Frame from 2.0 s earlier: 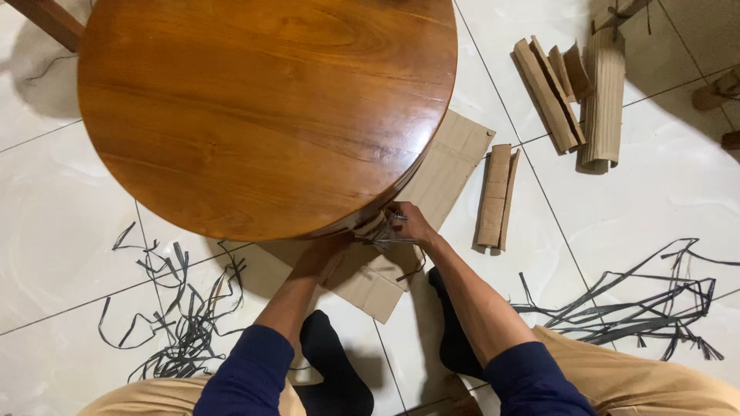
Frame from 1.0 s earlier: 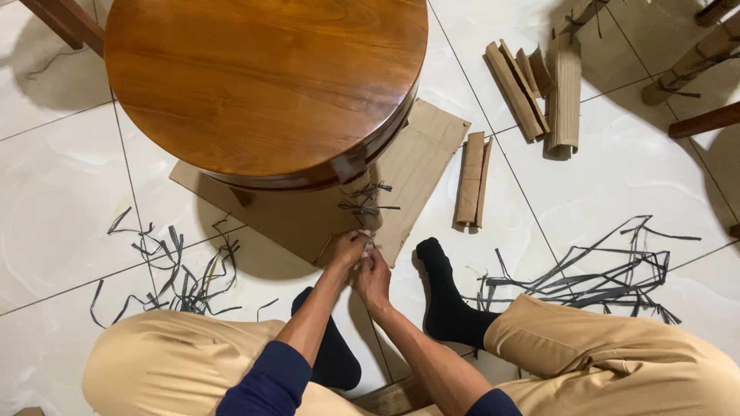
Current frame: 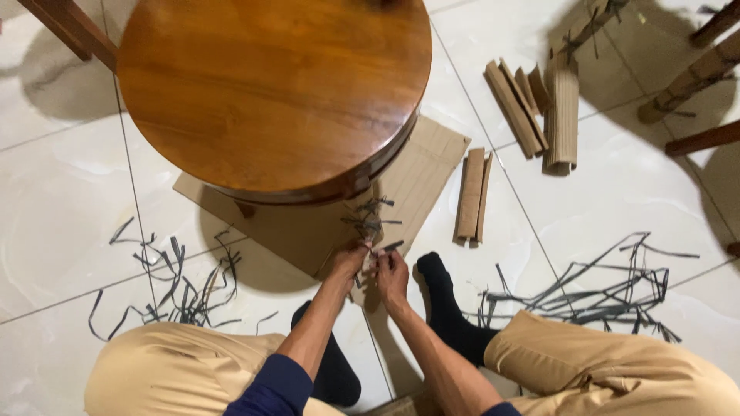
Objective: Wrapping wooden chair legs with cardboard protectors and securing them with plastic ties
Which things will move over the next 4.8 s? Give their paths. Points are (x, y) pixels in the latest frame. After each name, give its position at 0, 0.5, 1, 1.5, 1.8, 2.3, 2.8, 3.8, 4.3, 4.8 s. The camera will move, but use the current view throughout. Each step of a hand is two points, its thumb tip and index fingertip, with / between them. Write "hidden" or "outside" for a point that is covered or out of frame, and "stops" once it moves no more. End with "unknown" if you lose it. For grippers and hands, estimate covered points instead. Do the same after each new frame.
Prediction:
dark plastic tie strip: (379, 248) (372, 244) (363, 254) (371, 245) (376, 246) (382, 230) (381, 228) (374, 242) (373, 238) (370, 237)
left hand: (369, 245)/(363, 251) (379, 249)/(372, 253) (366, 242)/(366, 253) (368, 235)/(359, 256) (366, 244)/(357, 261) (352, 245)/(347, 257) (360, 231)/(355, 249) (369, 236)/(367, 247) (373, 231)/(360, 238) (368, 228)/(365, 244)
right hand: (383, 252)/(378, 259) (380, 236)/(376, 242) (365, 252)/(359, 251) (378, 243)/(375, 245) (399, 244)/(394, 242) (406, 214)/(402, 216) (407, 216)/(400, 221) (368, 252)/(362, 256) (372, 243)/(373, 244) (376, 235)/(371, 246)

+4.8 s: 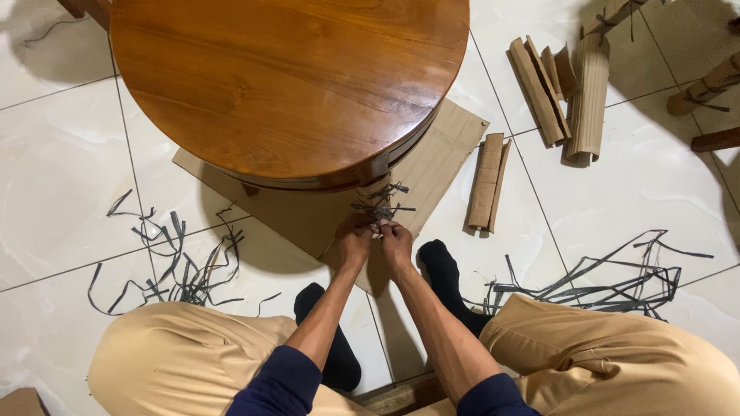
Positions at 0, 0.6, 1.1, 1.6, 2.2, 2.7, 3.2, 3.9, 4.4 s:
short thin plastic tie: (224, 211) (224, 211) (224, 211) (224, 211) (207, 241) (354, 255) (377, 246) (386, 231) (384, 231)
left hand: (376, 212)/(371, 228) (363, 230)/(364, 240) (360, 228)/(353, 230) (288, 263)/(275, 257) (237, 253)/(215, 252) (361, 288)/(354, 263) (346, 239)/(349, 226) (363, 213)/(353, 217) (347, 218)/(344, 230)
right hand: (384, 219)/(378, 230) (395, 219)/(389, 224) (409, 230)/(401, 232) (362, 268)/(358, 271) (367, 273)/(366, 276) (351, 256)/(352, 253) (406, 237)/(405, 236) (386, 205)/(384, 203) (402, 225)/(400, 228)

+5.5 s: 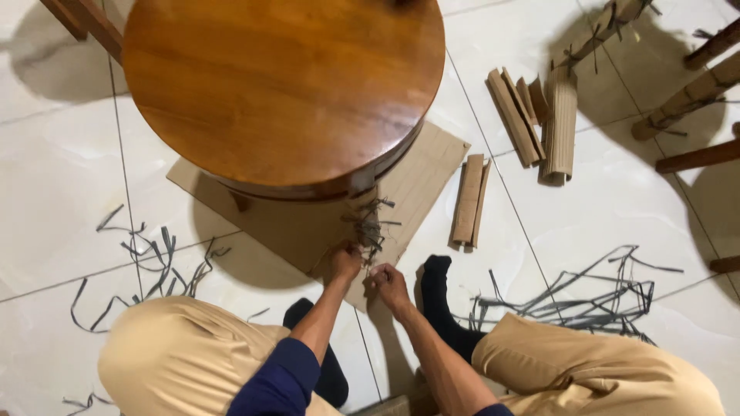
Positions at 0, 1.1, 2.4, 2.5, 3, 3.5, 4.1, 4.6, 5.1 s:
left hand: (358, 249)/(358, 257) (359, 263)/(357, 262) (351, 275)/(358, 274) (349, 271)/(350, 270) (357, 259)/(360, 261) (355, 260)/(363, 258) (359, 257)/(365, 262) (362, 263)/(364, 261) (358, 264)/(355, 267)
right hand: (373, 273)/(371, 276) (406, 252)/(404, 253) (369, 257)/(366, 256) (367, 259)/(365, 255) (367, 264)/(368, 259) (367, 260)/(367, 261) (369, 258)/(372, 255) (367, 263)/(366, 262) (369, 266)/(372, 261)

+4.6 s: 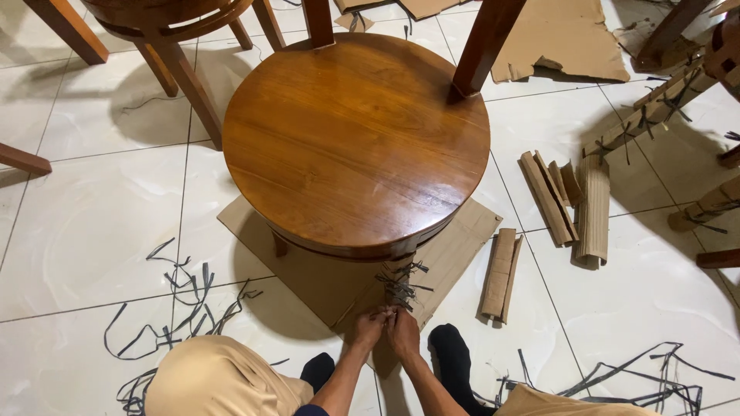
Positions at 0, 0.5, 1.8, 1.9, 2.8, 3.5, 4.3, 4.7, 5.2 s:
left hand: (385, 314)/(386, 312) (380, 315)/(377, 317) (377, 300)/(376, 294) (378, 302)/(379, 296) (391, 301)/(378, 312) (389, 296)/(383, 314) (392, 292)/(378, 310) (382, 308)/(379, 301) (383, 309)/(382, 304)
right hand: (392, 314)/(390, 313) (393, 317)/(396, 313) (409, 306)/(399, 308) (406, 310)/(398, 310) (393, 311)/(394, 308) (393, 312)/(392, 314) (392, 309)/(395, 309) stops

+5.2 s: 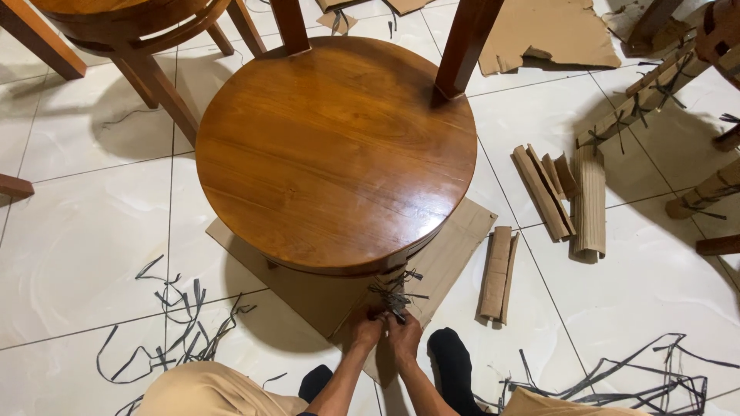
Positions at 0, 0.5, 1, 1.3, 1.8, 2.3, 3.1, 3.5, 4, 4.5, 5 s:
left hand: (382, 316)/(381, 312) (382, 316)/(384, 322) (382, 318)/(387, 321) (376, 316)/(384, 321) (377, 317)/(382, 319) (379, 321)/(376, 318) (376, 313)/(373, 311) (383, 313)/(377, 308) (378, 312)/(375, 305) (357, 328)/(359, 319) (336, 346)/(338, 343)
right hand: (389, 316)/(392, 311) (392, 316)/(393, 317) (391, 315)/(391, 316) (389, 316)/(388, 315) (392, 320)/(388, 315) (393, 323)/(391, 318) (398, 321)/(400, 312) (402, 324)/(406, 312) (412, 338)/(415, 327) (411, 348)/(414, 336) (410, 352)/(416, 340)

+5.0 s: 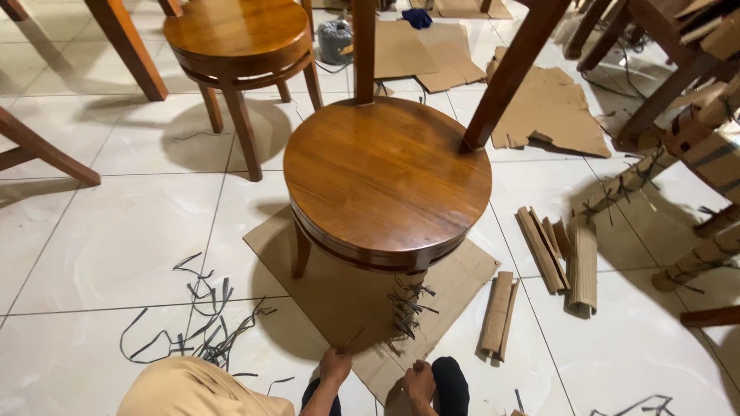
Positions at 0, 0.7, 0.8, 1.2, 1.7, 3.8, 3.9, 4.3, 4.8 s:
left hand: (347, 353)/(347, 352) (329, 372)/(330, 363) (329, 373)/(329, 364) (329, 375)/(330, 368) (343, 411)/(330, 380) unknown
right hand: (412, 372)/(418, 363) (387, 370)/(394, 359) (385, 370)/(391, 359) (385, 369)/(390, 360) (403, 363)/(416, 353) (445, 375)/(454, 368) stops

